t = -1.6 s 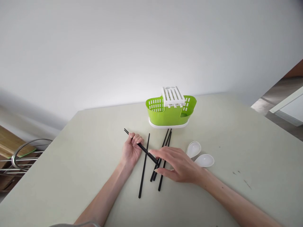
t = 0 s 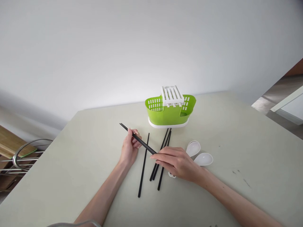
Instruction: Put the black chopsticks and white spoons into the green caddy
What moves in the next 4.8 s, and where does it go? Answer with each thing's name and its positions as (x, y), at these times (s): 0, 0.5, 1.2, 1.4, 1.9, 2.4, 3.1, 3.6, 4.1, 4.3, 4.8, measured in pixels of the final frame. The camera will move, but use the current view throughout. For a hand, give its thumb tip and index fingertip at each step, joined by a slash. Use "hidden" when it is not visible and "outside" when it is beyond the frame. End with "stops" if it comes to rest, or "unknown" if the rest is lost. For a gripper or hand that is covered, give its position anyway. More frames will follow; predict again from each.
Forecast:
pair of black chopsticks: (141, 141) (144, 137) (143, 135) (144, 133) (112, 86) (137, 91) (146, 95) (147, 95) (144, 97) stops
left hand: (132, 128)/(137, 134) (133, 128)/(139, 134) (133, 127)/(138, 130) (129, 125)/(134, 128) (96, 74)/(102, 84) (131, 79)/(133, 88) (144, 87)/(144, 95) (146, 87)/(144, 95) (139, 107)/(139, 115) (152, 133)/(145, 132) (156, 156)/(149, 147)
right hand: (159, 161)/(151, 160) (165, 149)/(157, 139) (168, 146)/(158, 139) (168, 145)/(159, 138) (193, 121)/(190, 119) (214, 116)/(214, 114) (212, 118)/(210, 116) (211, 118)/(209, 116) (209, 119)/(208, 117) stops

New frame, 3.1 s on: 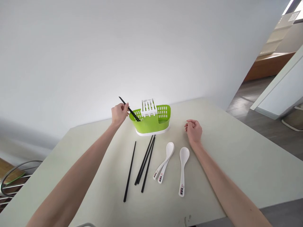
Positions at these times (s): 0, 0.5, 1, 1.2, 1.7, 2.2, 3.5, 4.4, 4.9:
pair of black chopsticks: (130, 171) (130, 171) (130, 171) (130, 171) (130, 171) (133, 170) (130, 162) (106, 146) (112, 147)
left hand: (128, 104)/(129, 110) (131, 104)/(130, 110) (125, 121)/(125, 128) (138, 143)/(132, 143) (141, 163)/(135, 156) (138, 164)/(135, 159) (127, 164)/(128, 171) (114, 151)/(113, 152) (118, 154)/(118, 153)

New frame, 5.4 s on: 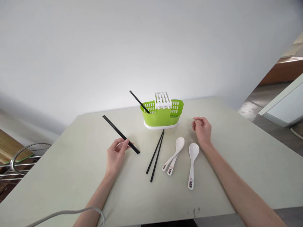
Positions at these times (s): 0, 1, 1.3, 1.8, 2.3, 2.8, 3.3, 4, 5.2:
pair of black chopsticks: (122, 135) (142, 134) (141, 133) (144, 134) (144, 135) (144, 135) (115, 107) (134, 101) (141, 102)
left hand: (129, 140)/(127, 142) (143, 134)/(140, 134) (142, 134)/(139, 135) (140, 132)/(143, 133) (137, 132)/(141, 133) (138, 133)/(142, 134) (113, 104)/(116, 106) (136, 101)/(136, 106) (152, 132)/(148, 134)
right hand: (195, 122)/(194, 120) (160, 144)/(156, 141) (157, 144)/(150, 139) (162, 137)/(158, 136) (162, 138)/(158, 136) (163, 138)/(159, 135) (177, 127)/(173, 129) (191, 120)/(189, 125) (191, 122)/(188, 126)

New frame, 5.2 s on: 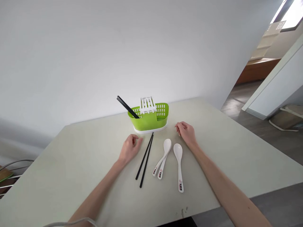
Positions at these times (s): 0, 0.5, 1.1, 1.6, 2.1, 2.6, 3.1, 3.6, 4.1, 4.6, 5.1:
pair of black chopsticks: (145, 158) (133, 150) (96, 136) (84, 147) (93, 150) (109, 150) (120, 152) (125, 153) (126, 153) (131, 147) (131, 144)
left hand: (141, 138)/(138, 141) (134, 151)/(135, 151) (100, 138)/(103, 141) (94, 139)/(90, 156) (102, 142)/(101, 157) (112, 141)/(120, 150) (120, 144)/(126, 152) (128, 146)/(135, 157) (127, 146)/(134, 156) (123, 143)/(131, 145) (118, 140)/(124, 141)
right hand: (178, 124)/(176, 128) (177, 125)/(176, 129) (176, 126)/(175, 130) (176, 126)/(175, 130) (175, 126)/(175, 131) (175, 127)/(175, 131) (169, 130)/(170, 135) (149, 155)/(148, 154) (147, 155)/(145, 155) (151, 149)/(148, 148) (152, 147)/(149, 147)

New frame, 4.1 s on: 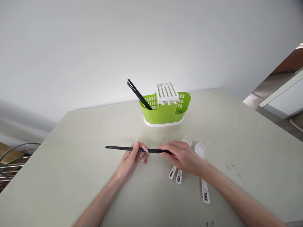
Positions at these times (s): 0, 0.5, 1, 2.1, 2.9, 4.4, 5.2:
pair of black chopsticks: (138, 149) (144, 143) (143, 139) (131, 95) (139, 97) stops
white plastic spoon: (173, 170) (173, 170) (173, 170) (173, 170) (173, 170) (176, 158) (173, 145)
left hand: (139, 142)/(146, 152) (134, 137)/(142, 139) (128, 133)/(134, 134) (130, 89)/(131, 97) (130, 100)/(132, 107) (178, 157)/(173, 162) (177, 149)/(172, 154)
right hand: (164, 154)/(160, 153) (168, 146)/(163, 145) (169, 145)/(164, 143) (171, 141)/(170, 146) (178, 132)/(176, 137) (189, 125)/(185, 129) (176, 136)/(175, 141)

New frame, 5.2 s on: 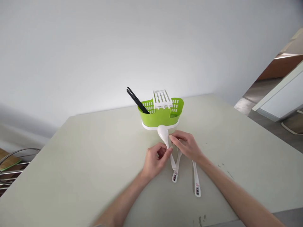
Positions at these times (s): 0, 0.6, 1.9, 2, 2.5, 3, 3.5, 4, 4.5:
white plastic spoon: (168, 146) (169, 147) (184, 152) (184, 151) (123, 114) (127, 106) (137, 107) (137, 109) (138, 109)
left hand: (172, 149)/(168, 155) (173, 152)/(169, 156) (168, 150)/(169, 146) (166, 146)/(169, 144) (104, 122)/(116, 124) (121, 104)/(120, 104) (138, 103)/(135, 105) (138, 107)/(134, 104) (144, 129)/(141, 124)
right hand: (171, 137)/(170, 143) (169, 143)/(170, 148) (173, 146)/(181, 153) (174, 144)/(180, 153) (185, 129)/(182, 136) (185, 128)/(184, 131) (185, 126)/(186, 130) (185, 126)/(187, 129) (182, 128)/(184, 134)

